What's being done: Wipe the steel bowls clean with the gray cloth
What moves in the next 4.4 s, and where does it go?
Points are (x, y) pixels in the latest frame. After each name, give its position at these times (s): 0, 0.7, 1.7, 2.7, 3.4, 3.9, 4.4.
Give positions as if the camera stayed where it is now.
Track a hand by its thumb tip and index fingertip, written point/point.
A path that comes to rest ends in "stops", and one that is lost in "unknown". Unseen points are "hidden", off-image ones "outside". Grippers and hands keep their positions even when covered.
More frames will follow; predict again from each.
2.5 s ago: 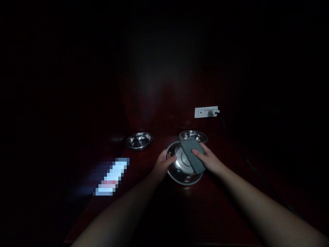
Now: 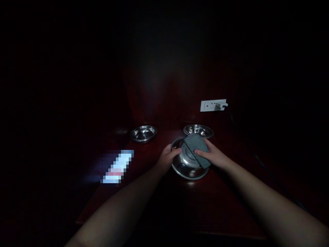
large steel bowl: (189, 158) (190, 150) (189, 156) (190, 167) stops
gray cloth: (198, 150) (202, 143) (199, 149) (197, 155) stops
left hand: (182, 150)/(182, 146) (178, 145)/(179, 138) (185, 155)/(185, 141) (183, 151)/(185, 151) (183, 150)/(185, 152) (183, 151)/(183, 151) (181, 151)/(182, 149)
right hand: (194, 150)/(195, 140) (197, 143)/(201, 138) (195, 150)/(196, 140) (194, 158)/(192, 149) (195, 160)/(192, 149) (195, 153)/(192, 149) (197, 146)/(193, 148)

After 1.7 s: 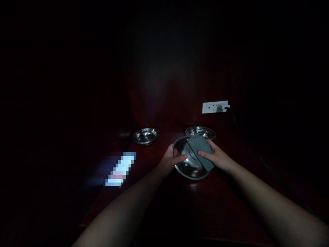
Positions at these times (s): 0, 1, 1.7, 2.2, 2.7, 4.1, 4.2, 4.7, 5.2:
large steel bowl: (191, 158) (192, 170) (193, 170) (193, 171) (194, 170) (193, 170) (194, 169) (193, 171) (192, 161)
gray cloth: (201, 151) (199, 158) (200, 159) (199, 159) (199, 158) (198, 157) (199, 157) (199, 157) (198, 151)
left hand: (187, 157)/(186, 143) (185, 153)/(187, 153) (185, 152)/(187, 154) (185, 153)/(185, 153) (182, 154)/(183, 152) (181, 153)/(183, 151) (181, 153)/(183, 151) (182, 152)/(185, 152) (179, 149)/(180, 144)
right hand: (197, 152)/(197, 142) (196, 161)/(194, 151) (197, 163)/(194, 151) (197, 156)/(194, 151) (199, 148)/(194, 150) (202, 146)/(198, 150) (203, 145)/(198, 148) (197, 151)/(195, 152) (198, 146)/(199, 145)

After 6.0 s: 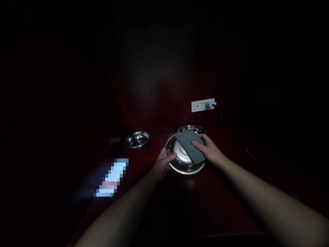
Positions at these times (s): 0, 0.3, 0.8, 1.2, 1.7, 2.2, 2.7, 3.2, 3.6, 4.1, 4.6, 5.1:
left hand: (177, 154)/(176, 145) (177, 154)/(175, 146) (176, 153)/(174, 146) (176, 153)/(175, 146) (176, 152)/(175, 145) (173, 150)/(174, 145) (180, 159)/(179, 146) (177, 153)/(175, 144) (175, 149)/(174, 144) (173, 148)/(173, 143) (174, 153)/(174, 145) (173, 149)/(175, 146)

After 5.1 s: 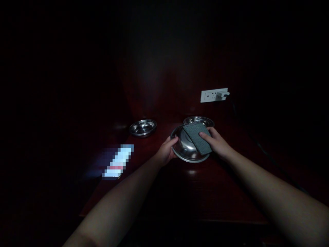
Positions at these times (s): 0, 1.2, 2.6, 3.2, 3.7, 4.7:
large steel bowl: (190, 143) (191, 148) (190, 143) (190, 146) (191, 149) (191, 153)
right hand: (199, 133)/(202, 132) (198, 135)/(197, 134) (202, 130)/(198, 130) (199, 132)/(196, 129) (198, 134)/(194, 132) (198, 136)/(194, 132)

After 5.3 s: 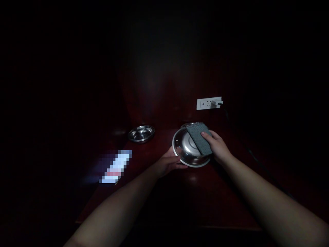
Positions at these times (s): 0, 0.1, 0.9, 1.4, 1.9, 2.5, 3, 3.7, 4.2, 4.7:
large steel bowl: (192, 147) (190, 147) (188, 151) (189, 154) (189, 155) (189, 154) (188, 155) (187, 154) (184, 153) (184, 153)
gray cloth: (200, 138) (198, 139) (196, 145) (195, 146) (197, 142) (196, 145) (195, 148) (199, 139) (202, 136) (208, 142)
left hand: (180, 158)/(182, 149) (180, 157)/(180, 150) (177, 149)/(178, 142) (177, 147)/(179, 142) (179, 150)/(179, 142) (176, 143)/(177, 145) (177, 144)/(178, 143) (174, 142)/(175, 144) (167, 138)/(170, 141) (165, 137)/(169, 142)
right hand: (201, 133)/(200, 132) (200, 133)/(199, 133) (196, 138)/(193, 137) (195, 139)/(192, 138) (199, 135)/(194, 137) (196, 140)/(194, 138) (193, 149)/(192, 138) (199, 136)/(195, 136) (204, 132)/(197, 135) (195, 136)/(189, 133)

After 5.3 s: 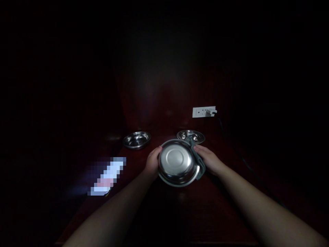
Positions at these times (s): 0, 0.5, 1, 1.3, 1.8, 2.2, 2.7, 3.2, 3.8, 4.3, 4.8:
large steel bowl: (179, 163) (179, 164) (179, 165) (181, 168) (184, 153) (183, 153) (184, 160) (184, 166) (185, 152) (184, 153) (185, 162)
gray cloth: (198, 159) (195, 143) (196, 157) (198, 158) (204, 152) (203, 153) (203, 154) (202, 156) (205, 151) (203, 153) (203, 155)
left hand: (162, 147)/(165, 151) (163, 146)/(167, 150) (165, 148)/(167, 152) (167, 149)/(168, 153) (164, 148)/(172, 151) (166, 149)/(172, 148) (167, 150)/(173, 149) (166, 148)/(173, 151) (172, 159)/(175, 153) (171, 156)/(173, 151) (171, 155)/(173, 151)
right hand: (193, 147)/(186, 148) (197, 143)/(192, 144) (191, 147)/(188, 152) (192, 145)/(188, 154) (203, 140)/(198, 147) (202, 140)/(197, 148) (198, 141)/(194, 148) (195, 143)/(191, 148) (204, 138)/(199, 144) (201, 139)/(197, 147) (196, 142)/(194, 149)

